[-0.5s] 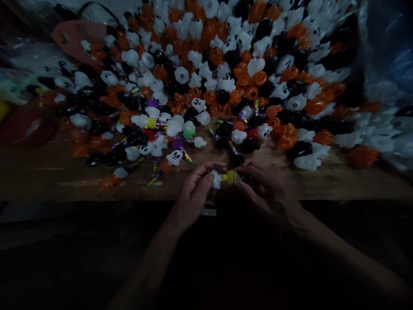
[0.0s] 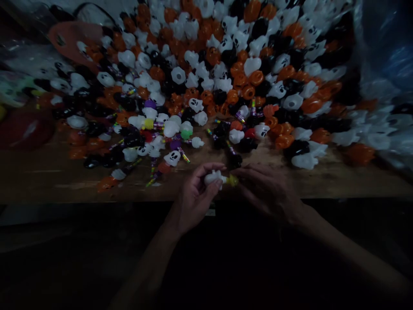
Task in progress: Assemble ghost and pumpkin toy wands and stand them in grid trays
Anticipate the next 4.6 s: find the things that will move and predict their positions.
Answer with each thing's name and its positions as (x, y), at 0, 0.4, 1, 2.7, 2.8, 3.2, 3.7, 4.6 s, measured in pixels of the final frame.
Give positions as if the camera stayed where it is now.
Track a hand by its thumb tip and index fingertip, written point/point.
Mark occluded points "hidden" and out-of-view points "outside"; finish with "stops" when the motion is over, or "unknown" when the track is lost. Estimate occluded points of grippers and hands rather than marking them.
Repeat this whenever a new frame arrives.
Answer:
white ghost wand head: (215, 179) (218, 177) (219, 181) (221, 185) (224, 185) (228, 188) (224, 175) (218, 182)
left hand: (221, 180)/(224, 167) (222, 178)/(223, 166) (223, 180)/(224, 173) (227, 181)/(226, 177) (230, 186)/(228, 176) (234, 196)/(237, 181) (231, 177)/(231, 166) (221, 167)/(229, 166)
right hand: (241, 186)/(231, 175) (242, 186)/(236, 172) (241, 185)/(237, 187) unknown

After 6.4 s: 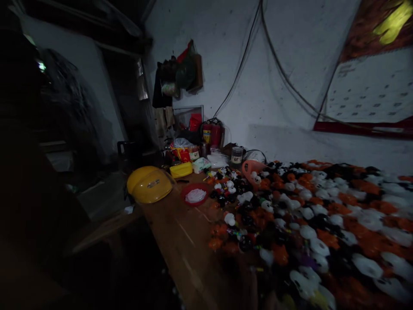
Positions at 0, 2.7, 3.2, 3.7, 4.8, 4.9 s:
white ghost wand head: hidden hidden hidden (266, 293) outside outside

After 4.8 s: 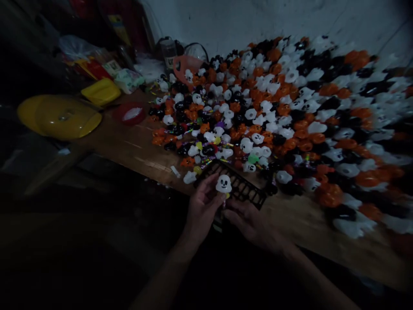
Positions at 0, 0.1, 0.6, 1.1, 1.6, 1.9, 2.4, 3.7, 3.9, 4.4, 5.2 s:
white ghost wand head: (223, 183) (224, 185) (241, 178) (217, 169) (240, 149) (235, 157) (231, 160) (207, 175) (213, 173) (212, 174) (207, 173)
wand stick with yellow collar: (225, 199) (225, 204) (231, 184) (208, 176) (229, 157) (225, 164) (221, 166) (200, 180) stops
black plastic grid tray: (236, 189) (236, 189) (221, 185) (225, 197) (227, 197) (227, 196) (232, 197) (228, 194) stops
left hand: (226, 193)/(218, 174) (224, 195)/(218, 176) (202, 192)/(197, 182) (203, 194)/(196, 186) (200, 196)/(199, 196) (206, 201)/(202, 204) (208, 201)/(208, 199) (204, 188)/(201, 186) (203, 189)/(200, 184) (205, 185)/(202, 181) (204, 186)/(202, 188)
right hand: (225, 213)/(221, 216) (227, 213)/(225, 217) (226, 192)/(226, 189) (206, 185)/(204, 179) (221, 171)/(221, 168) (219, 172)/(220, 174) (215, 174)/(216, 176) (203, 186)/(204, 185) stops

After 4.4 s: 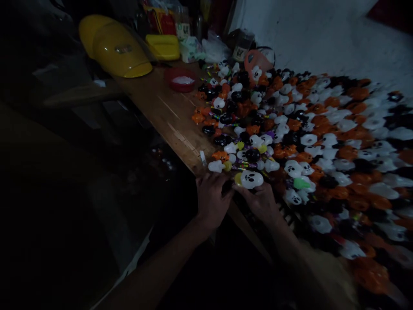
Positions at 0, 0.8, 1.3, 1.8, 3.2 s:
white ghost wand head: (251, 179) (245, 175) (240, 181) (231, 175) (237, 168)
left hand: (234, 187)/(232, 181) (230, 187)/(228, 189) (230, 189)/(232, 183) (223, 183)/(225, 179) (247, 173)/(247, 160)
right hand: (235, 186)/(234, 182) (236, 185)/(232, 184) (260, 182)/(250, 175) (267, 172)/(257, 155) (249, 188)/(243, 182)

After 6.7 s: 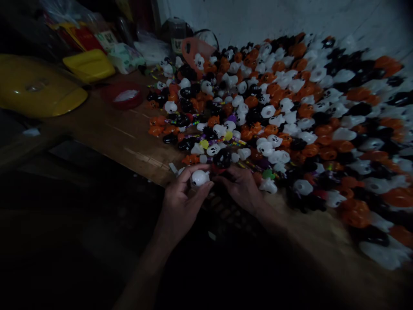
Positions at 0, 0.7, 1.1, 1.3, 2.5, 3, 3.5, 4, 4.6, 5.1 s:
black-headed wand with red collar: (222, 160) (219, 171) (233, 158) (224, 161) (212, 170) (217, 168) stops
white ghost wand with orange collar: hidden hidden hidden hidden (276, 185) (252, 179) (234, 175) (239, 166) (242, 159) (238, 160)
left hand: (211, 183)/(209, 169) (210, 183)/(208, 167) (208, 183)/(207, 168) (209, 183)/(207, 168) (221, 174)/(220, 156) (227, 176)/(224, 161) (226, 175)/(226, 160) (225, 173)/(224, 159) stops
right hand: (217, 177)/(212, 174) (218, 181)/(212, 178) (217, 175)/(215, 173) (216, 178)/(215, 177) (216, 184)/(210, 178) (252, 170)/(243, 161) (254, 186)/(249, 180) (255, 180)/(244, 169) (248, 178)/(242, 175) (229, 170)/(223, 166)

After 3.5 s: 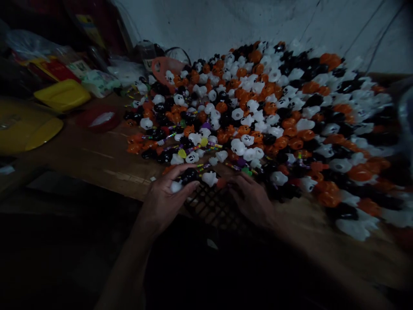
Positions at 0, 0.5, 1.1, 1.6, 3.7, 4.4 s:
white ghost wand with orange collar: (212, 179) (215, 170) (216, 163) (211, 165) (207, 166) (204, 168)
left hand: (198, 181)/(198, 167) (197, 180)/(196, 167) (194, 179)/(194, 166) (196, 180)/(195, 164) (214, 176)/(208, 163) (206, 177)/(208, 162)
right hand: (232, 187)/(227, 182) (232, 181)/(221, 172) (224, 180)/(220, 178) (205, 176)/(200, 173) (207, 180)/(200, 177) (216, 158)/(208, 157)

